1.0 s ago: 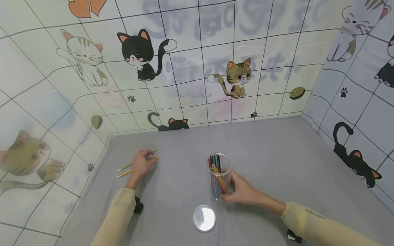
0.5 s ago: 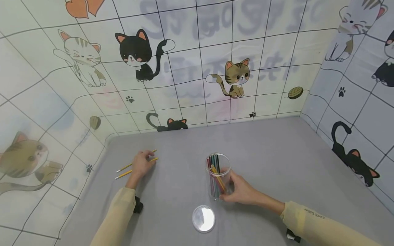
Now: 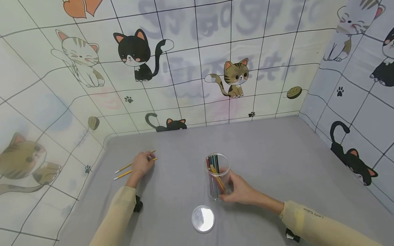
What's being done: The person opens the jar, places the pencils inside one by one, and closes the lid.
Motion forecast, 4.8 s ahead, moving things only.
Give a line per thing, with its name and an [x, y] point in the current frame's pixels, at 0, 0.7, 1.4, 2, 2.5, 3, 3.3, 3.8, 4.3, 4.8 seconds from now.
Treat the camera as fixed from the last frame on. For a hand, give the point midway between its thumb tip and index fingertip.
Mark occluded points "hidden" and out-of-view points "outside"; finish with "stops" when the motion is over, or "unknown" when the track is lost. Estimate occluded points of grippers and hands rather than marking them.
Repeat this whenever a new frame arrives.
yellow pencil: [135, 169] [138, 171] [156, 155] [166, 147] [177, 139] [188, 137] [196, 141] [210, 153] [216, 161] [217, 166]
left hand: [155, 160] [155, 156] [163, 137] [165, 127] [168, 121] [173, 120] [183, 127] [200, 142] [209, 152] [209, 160]

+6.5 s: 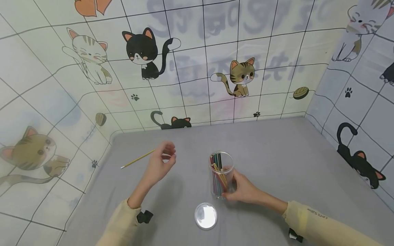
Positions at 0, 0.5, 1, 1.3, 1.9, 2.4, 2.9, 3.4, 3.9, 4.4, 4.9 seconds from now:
yellow pencil: [140, 158] [140, 158] [140, 158] [140, 158] [140, 158] [140, 158] [140, 158] [142, 157] [141, 158] [145, 162] [153, 156]
left hand: [177, 152] [165, 149] [158, 147] [156, 146] [155, 146] [157, 146] [158, 147] [158, 148] [157, 150] [159, 149] [165, 140]

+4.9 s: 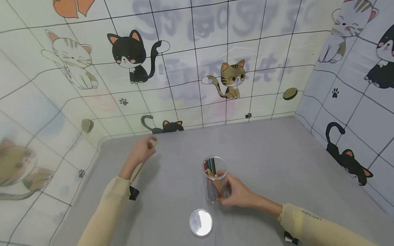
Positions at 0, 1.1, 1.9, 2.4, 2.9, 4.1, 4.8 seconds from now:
yellow pencil: [143, 163] [172, 143] [179, 137] [190, 139] [210, 154] [217, 172] hidden
left hand: [156, 145] [170, 120] [167, 114] [175, 120] [200, 139] [214, 163] [211, 170]

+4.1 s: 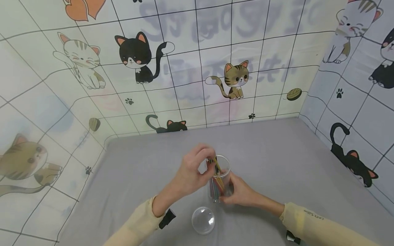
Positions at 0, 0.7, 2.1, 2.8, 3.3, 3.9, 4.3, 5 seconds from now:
clear round plastic jar lid: [203, 220] [203, 220] [203, 220] [203, 220] [204, 220] [204, 220] [200, 213] [194, 173]
left hand: [216, 160] [214, 167] [203, 200] [207, 212] [209, 216] [209, 219] [205, 212] [199, 171]

